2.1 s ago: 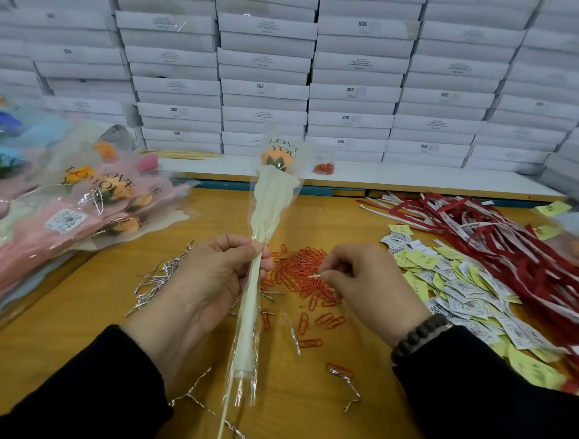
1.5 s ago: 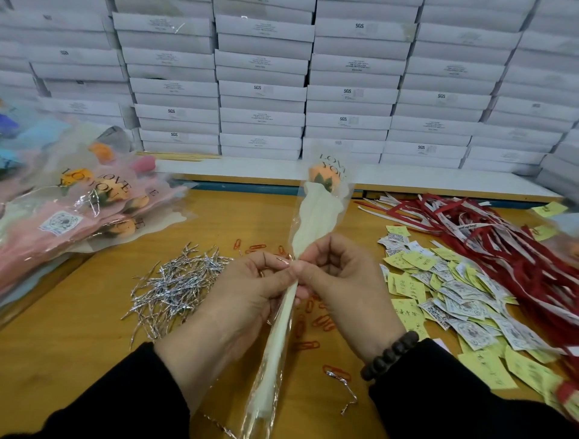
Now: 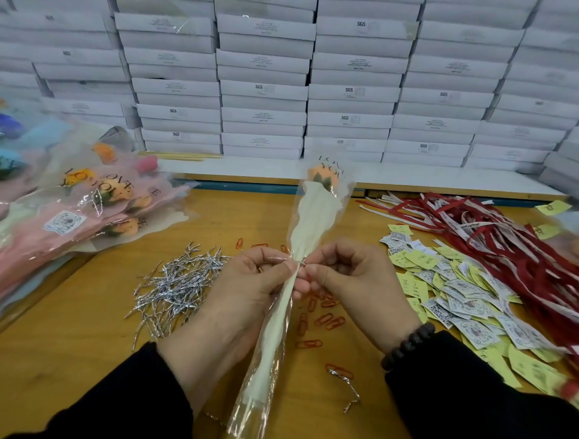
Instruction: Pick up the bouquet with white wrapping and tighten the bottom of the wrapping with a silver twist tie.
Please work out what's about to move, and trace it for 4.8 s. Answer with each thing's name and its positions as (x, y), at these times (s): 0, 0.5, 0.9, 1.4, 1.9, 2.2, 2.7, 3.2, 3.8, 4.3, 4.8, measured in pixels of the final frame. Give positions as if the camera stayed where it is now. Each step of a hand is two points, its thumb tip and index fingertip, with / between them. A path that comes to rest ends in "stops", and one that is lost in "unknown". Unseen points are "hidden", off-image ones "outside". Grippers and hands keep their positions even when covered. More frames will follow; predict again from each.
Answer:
white-wrapped orange rose bouquet: (290, 282) (294, 282) (295, 282) (293, 282) (293, 283) (292, 283) (290, 285) (287, 285) (296, 285) (305, 290) (301, 284)
silver twist tie: (297, 262) (299, 265) (301, 266) (299, 267) (301, 267) (299, 265) (304, 274) (297, 265) (304, 266) (313, 275) (307, 269)
left hand: (302, 264)/(301, 261) (303, 264)/(304, 264) (301, 264)/(303, 263) (299, 264)/(302, 266) (307, 264)/(309, 270) (303, 262)/(308, 267) (300, 266)/(305, 273) (297, 262)/(303, 273) (306, 264)/(310, 269) (313, 271)/(316, 273) (310, 269)/(313, 269)
right hand: (302, 268)/(302, 267) (300, 268)/(311, 264) (301, 272)/(305, 270) (300, 272)/(303, 269) (300, 270)/(305, 267) (298, 266)/(300, 272) (308, 266)/(303, 268) (315, 274)/(310, 269) (310, 260)/(308, 267) (309, 281)/(312, 283) (304, 266)/(311, 268)

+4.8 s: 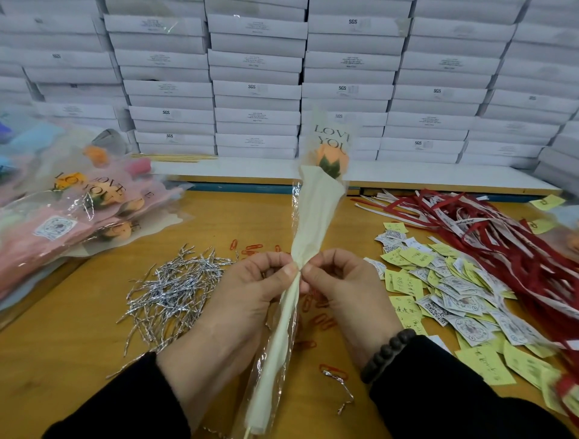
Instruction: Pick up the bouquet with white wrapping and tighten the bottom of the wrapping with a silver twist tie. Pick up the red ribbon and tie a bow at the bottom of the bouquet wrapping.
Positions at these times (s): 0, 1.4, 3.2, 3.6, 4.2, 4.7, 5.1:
white-wrapped orange rose bouquet: (293, 285) (288, 289) (271, 286) (273, 287) (274, 286) (285, 284) (293, 289)
silver twist tie: (299, 270) (296, 269) (276, 265) (278, 265) (278, 266) (285, 264) hidden
red ribbon: hidden hidden hidden hidden (522, 188) (395, 256) (377, 262)
left hand: (302, 270)/(305, 269) (297, 269)/(294, 269) (278, 267)/(286, 271) (281, 268)/(290, 272) (282, 267)/(291, 270) (291, 270)/(300, 271) (302, 274)/(295, 268)
right hand: (297, 266)/(303, 268) (294, 260)/(296, 284) unknown

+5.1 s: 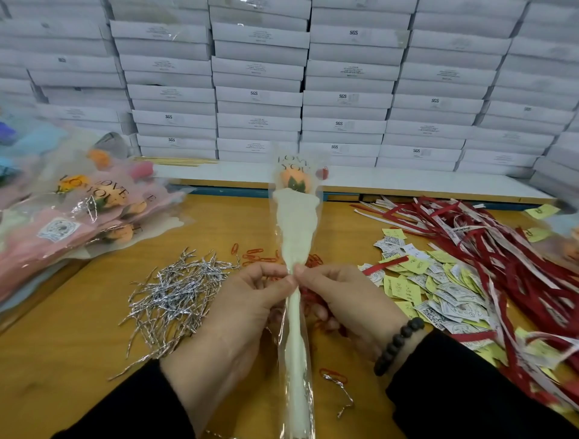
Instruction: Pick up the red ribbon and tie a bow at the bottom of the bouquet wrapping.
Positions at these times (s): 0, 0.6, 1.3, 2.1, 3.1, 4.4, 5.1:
white-wrapped orange rose bouquet: (294, 293) (304, 293) (299, 312) (291, 321) (296, 323) stops
red ribbon: (376, 268) (376, 267) (298, 277) (286, 296) (298, 279) (301, 280) (298, 285)
left hand: (303, 279)/(296, 272) (286, 269)/(308, 286) (275, 260)/(275, 259) (282, 284)/(280, 285) (296, 289)/(282, 201) (310, 307)/(307, 239) (293, 279)/(286, 288)
right hand: (289, 260)/(287, 294) (294, 270)/(297, 286) (280, 295)/(301, 265) (306, 302)/(289, 283) (318, 261)/(296, 253) (298, 270)/(297, 276) (291, 267)/(296, 274)

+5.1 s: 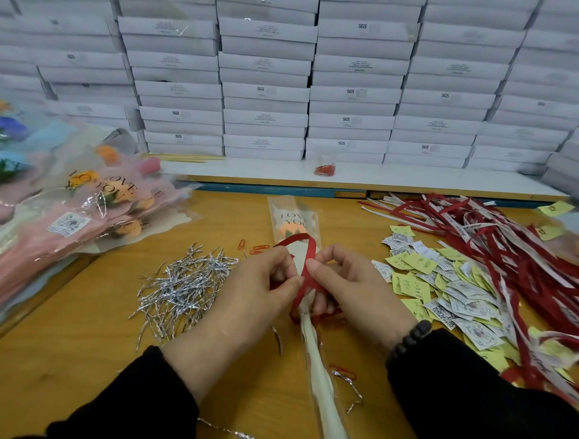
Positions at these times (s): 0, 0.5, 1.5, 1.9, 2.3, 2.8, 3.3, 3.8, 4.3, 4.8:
red ribbon: (307, 281) (298, 284) (305, 292) (307, 294) (303, 285) (307, 277) (310, 295) (306, 303) (305, 298) (303, 292)
left hand: (301, 275)/(295, 283) (295, 274)/(288, 283) (299, 278)/(291, 285) (307, 280)/(307, 294) (301, 275)/(302, 290) (294, 273)/(291, 286) (269, 269)/(255, 284) (304, 305)/(302, 289) (289, 291)/(303, 283) (268, 273)/(279, 284)
right hand: (299, 262)/(305, 270) (316, 286)/(285, 236) (308, 298)/(304, 308) (308, 292)/(304, 292) (294, 294)/(301, 293) (343, 260)/(376, 278) (381, 293)/(397, 293) (306, 299)/(309, 294) (316, 294)/(315, 286) (328, 296)/(336, 304)

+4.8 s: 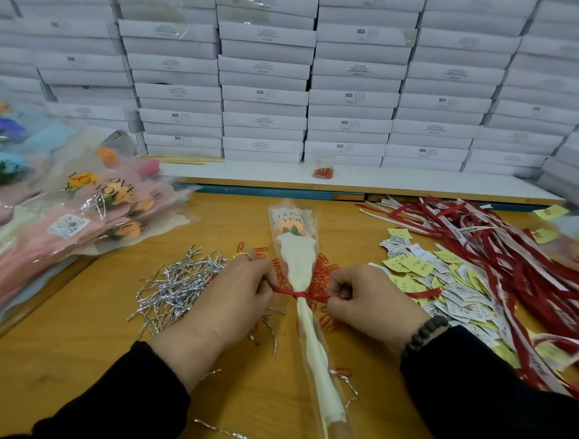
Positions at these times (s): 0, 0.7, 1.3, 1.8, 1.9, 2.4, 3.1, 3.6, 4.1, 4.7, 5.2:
white-wrapped orange rose bouquet: (304, 308) (305, 311) (295, 311) (289, 316) (289, 316) (293, 316) (294, 322) (290, 323) (291, 324) stops
red ribbon: (301, 294) (303, 300) (293, 295) (289, 303) (289, 303) (292, 304) (296, 312) (300, 305) (304, 305) (290, 295) (292, 299)
left hand: (266, 276)/(278, 287) (305, 286)/(300, 294) (272, 252)/(271, 252) (295, 263)/(289, 281) (296, 268)/(296, 280) (300, 268)/(293, 297) (309, 285)/(307, 311) (314, 302)/(295, 315) (311, 309)/(285, 321) (308, 299)/(300, 313) (311, 302)/(303, 315)
right hand: (326, 298)/(333, 306) (321, 294)/(326, 306) (309, 308)/(316, 322) (295, 318)/(296, 329) (294, 316)/(296, 329) (309, 289)/(324, 313) (321, 299)/(334, 323) (314, 299)/(304, 301) (312, 301)/(300, 303) (304, 304)/(277, 277) (296, 297)/(291, 298)

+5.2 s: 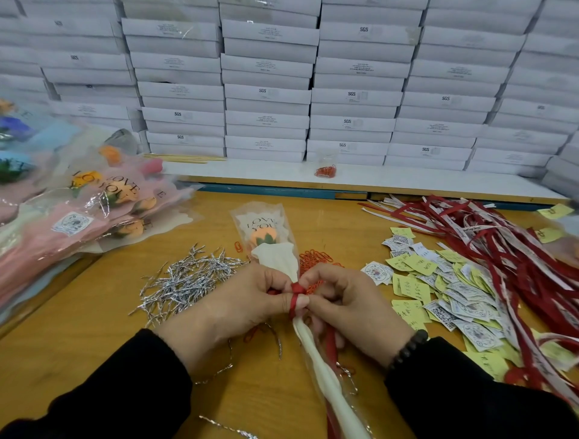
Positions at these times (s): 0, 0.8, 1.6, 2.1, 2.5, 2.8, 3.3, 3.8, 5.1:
left hand: (315, 301)/(306, 313) (301, 299)/(303, 302) (312, 301)/(311, 305) (310, 300)/(308, 301) (307, 300)/(304, 301) (305, 296)/(300, 299) (300, 290)/(299, 297) (293, 292)/(289, 305) (303, 297)/(292, 306)
right hand: (299, 296)/(295, 296) (301, 304)/(309, 305) (303, 293)/(304, 296) (303, 297)/(302, 298) (305, 292)/(302, 295) (307, 290)/(306, 294) (304, 295)/(289, 280) (301, 299)/(284, 280) (302, 294)/(279, 287)

